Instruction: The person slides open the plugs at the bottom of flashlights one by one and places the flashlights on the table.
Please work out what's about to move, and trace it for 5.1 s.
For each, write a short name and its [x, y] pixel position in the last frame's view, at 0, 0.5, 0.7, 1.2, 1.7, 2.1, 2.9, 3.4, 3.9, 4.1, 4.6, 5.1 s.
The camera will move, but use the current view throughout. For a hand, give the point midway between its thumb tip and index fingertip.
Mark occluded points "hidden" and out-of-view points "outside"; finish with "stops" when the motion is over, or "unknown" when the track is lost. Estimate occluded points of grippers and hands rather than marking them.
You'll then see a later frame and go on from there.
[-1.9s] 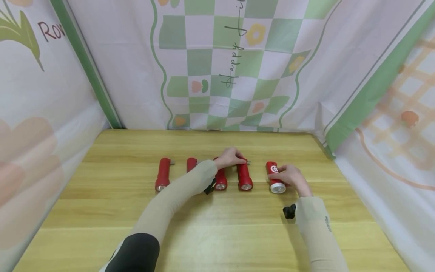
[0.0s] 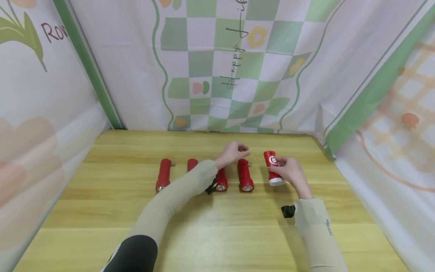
red flashlight with white rim and emblem: [273, 168] [271, 163] [269, 163] [268, 162] [268, 160] [266, 159] [264, 158] stops
left hand: [258, 151] [263, 148] [264, 147] [267, 144] stops
right hand: [281, 164] [280, 160] [278, 159] [277, 157] [277, 156] [275, 154] [273, 154] stops

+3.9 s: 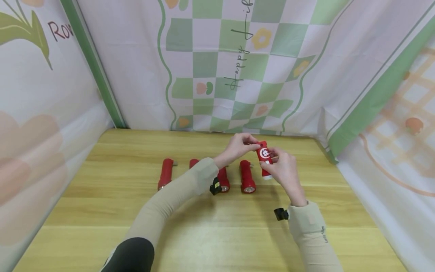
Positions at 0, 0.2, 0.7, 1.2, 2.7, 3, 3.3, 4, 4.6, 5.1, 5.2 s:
red flashlight with white rim and emblem: [265, 160] [265, 161] [264, 160] [264, 161] [264, 163] [264, 164] [264, 165] [268, 168] [269, 170] stops
left hand: [268, 145] [268, 145] [269, 145] [269, 145] [270, 148] [271, 149] [272, 149] [274, 152] [275, 155] [278, 157] [278, 157]
right hand: [274, 157] [273, 157] [273, 156] [273, 156] [273, 159] [273, 160] [274, 161] [276, 163] [277, 166] stops

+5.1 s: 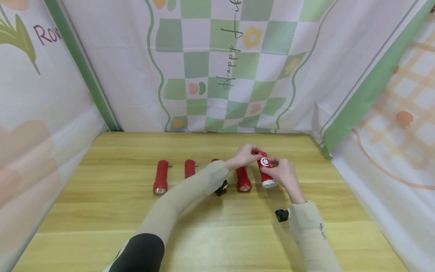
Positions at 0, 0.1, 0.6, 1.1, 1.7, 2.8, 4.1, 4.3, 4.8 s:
left hand: [272, 155] [272, 155] [273, 157] [272, 158] [274, 160] [273, 163] stops
right hand: [274, 165] [274, 165] [274, 167] [274, 168] [275, 170] stops

